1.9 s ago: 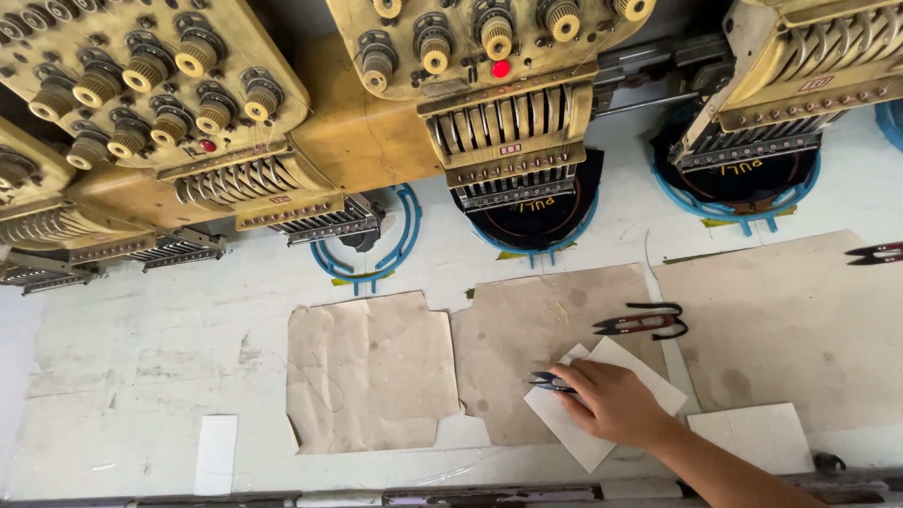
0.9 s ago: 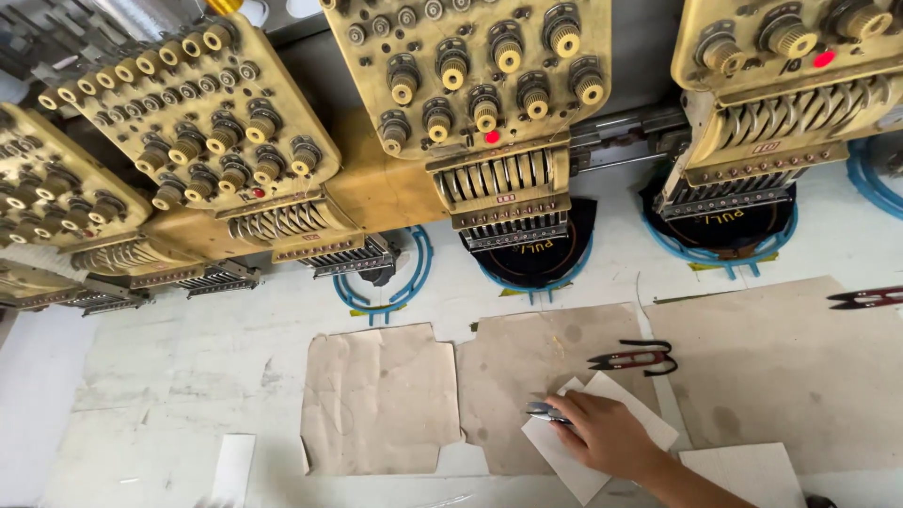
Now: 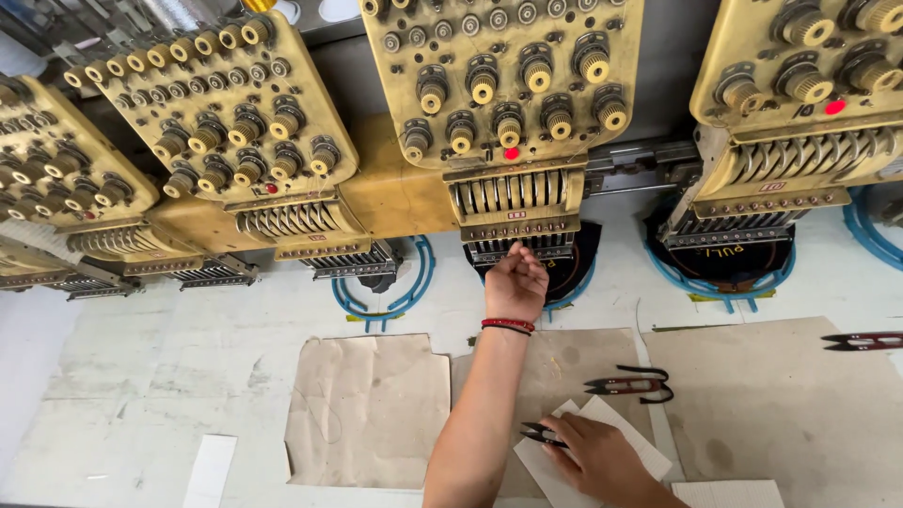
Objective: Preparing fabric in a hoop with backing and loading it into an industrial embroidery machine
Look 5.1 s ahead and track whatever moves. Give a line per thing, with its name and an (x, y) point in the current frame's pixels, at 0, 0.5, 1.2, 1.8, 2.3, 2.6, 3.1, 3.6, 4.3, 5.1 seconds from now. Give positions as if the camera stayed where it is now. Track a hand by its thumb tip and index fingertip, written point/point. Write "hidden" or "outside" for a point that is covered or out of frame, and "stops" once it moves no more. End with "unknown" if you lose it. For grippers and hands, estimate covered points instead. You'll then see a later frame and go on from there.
gold embroidery thread: hidden hidden hidden hidden hidden hidden hidden hidden (518, 303) (488, 310)
left hand: (519, 254)/(517, 243) (507, 237)/(508, 247) (506, 237)/(512, 244) (507, 277)/(509, 276) (510, 249)/(511, 241) (509, 248)/(512, 242) (506, 239)/(507, 250) (485, 267)/(486, 265) (528, 386)/(530, 392) (513, 373)/(517, 377)
right hand: (546, 446)/(543, 424) (546, 445)/(544, 424) (543, 444)/(541, 422) (544, 445)/(542, 420) (546, 446)/(543, 423) (545, 446)/(542, 424) (545, 446)/(544, 425) (547, 446)/(544, 422) (586, 346)/(579, 322) (502, 27)/(498, 32)

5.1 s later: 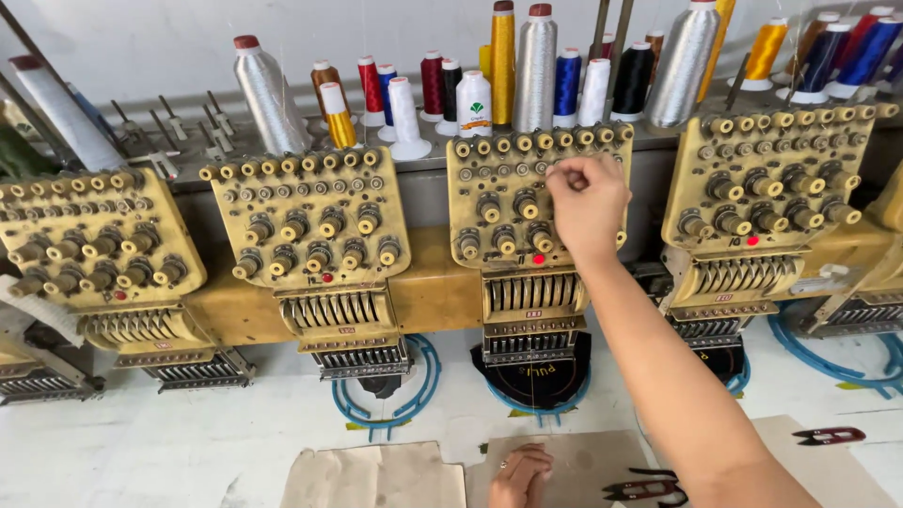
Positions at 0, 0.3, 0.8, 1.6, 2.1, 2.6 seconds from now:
left hand: (548, 464)/(550, 470) (548, 467)/(550, 470) (550, 471)/(551, 476) (554, 483)/(554, 484) stops

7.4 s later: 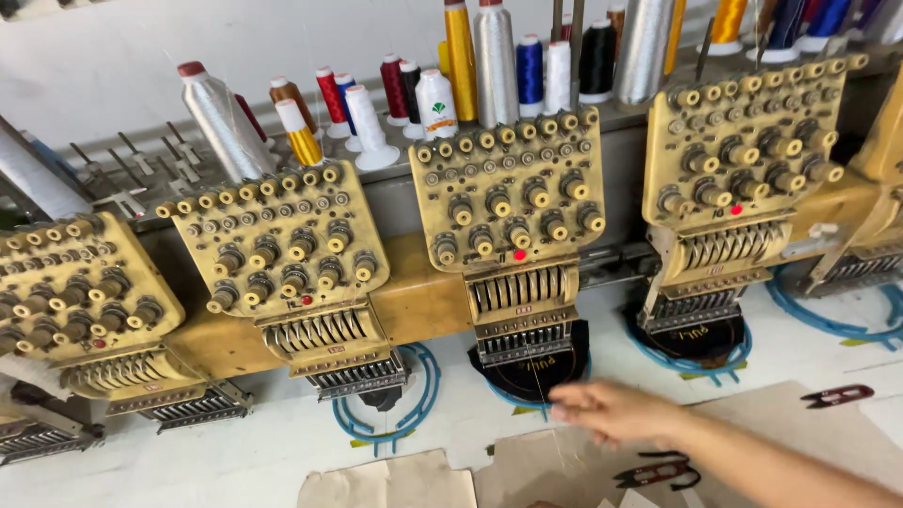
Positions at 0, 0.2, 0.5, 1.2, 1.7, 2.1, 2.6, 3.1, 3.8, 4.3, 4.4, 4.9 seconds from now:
blue-handled thread snips: hidden outside outside outside outside (582, 502) (603, 442) (561, 384) outside outside stops
gold embroidery thread: hidden (539, 395) (542, 398) (531, 401) (531, 406) (533, 405) (536, 405) (545, 415) (536, 407) stops
right hand: (558, 405)/(553, 397) (580, 412)/(560, 405) (570, 441)/(553, 423) outside outside outside/(571, 507) (576, 446)/(571, 439) (545, 376)/(536, 368) outside outside/(569, 498) outside/(571, 496) outside/(579, 494)

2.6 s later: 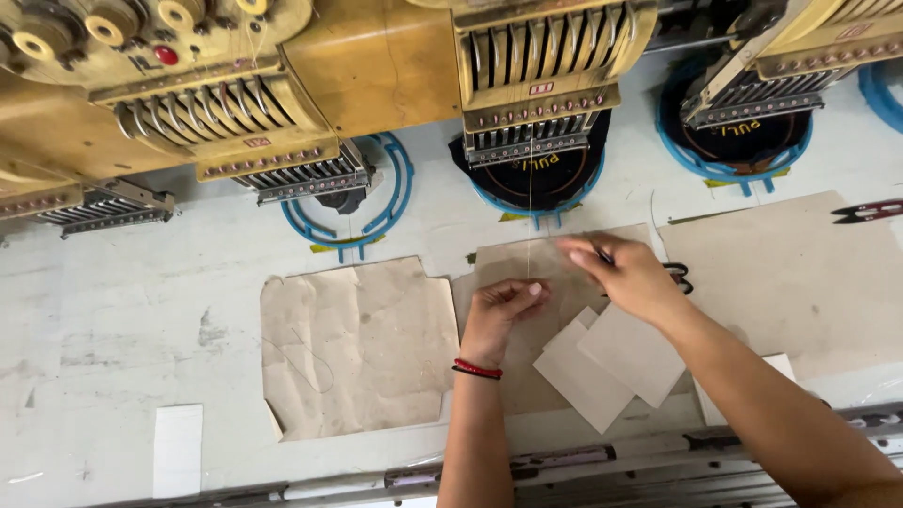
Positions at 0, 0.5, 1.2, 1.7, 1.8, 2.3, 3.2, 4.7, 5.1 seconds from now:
blue-handled thread snips: (604, 257) (565, 188) (569, 367) (573, 316) (575, 316) (579, 313) (564, 326) stops
gold embroidery thread: (531, 212) (540, 224) (530, 216) (531, 215) (532, 215) (532, 214) (535, 195) (549, 164) (551, 156)
left hand: (541, 286)/(543, 291) (540, 283)/(543, 282) (539, 295)/(542, 294) (539, 290)/(542, 291) (540, 289)/(542, 291) (541, 289)/(542, 292) (542, 290)/(543, 291) (516, 268)/(530, 274) (517, 268)/(531, 273)
right hand: (573, 261)/(566, 252) (548, 177)/(537, 167) (564, 385)/(547, 352) (560, 324)/(554, 310) (563, 322)/(556, 309) (568, 322)/(565, 307) (553, 261)/(528, 269) (561, 172)/(561, 180) (564, 159)/(562, 165)

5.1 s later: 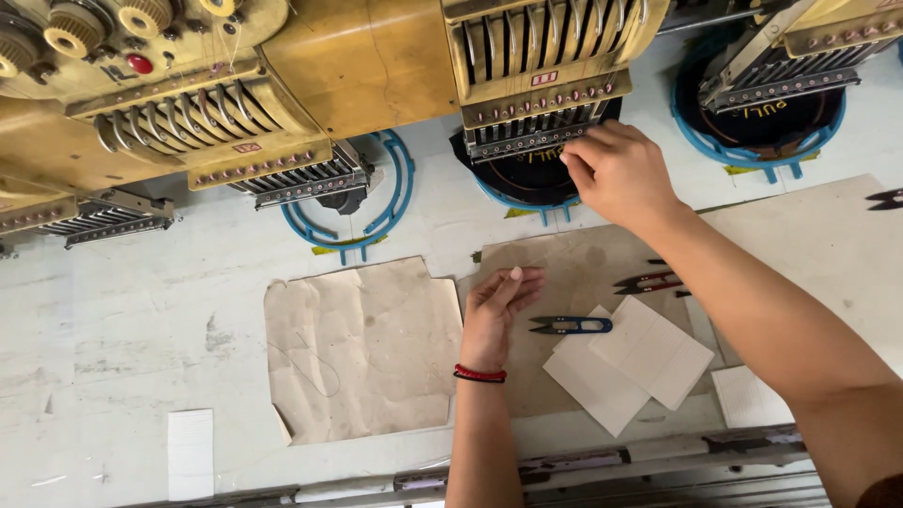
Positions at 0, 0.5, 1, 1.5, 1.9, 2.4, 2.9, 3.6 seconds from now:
left hand: (521, 268)/(536, 272) (519, 212)/(526, 198) (518, 160)/(512, 173) (520, 206)/(524, 210) (515, 173)/(522, 160) stops
right hand: (569, 150)/(568, 157) (556, 139)/(566, 152) (549, 144)/(548, 144) (551, 199)/(542, 186) (535, 162)/(538, 161) stops

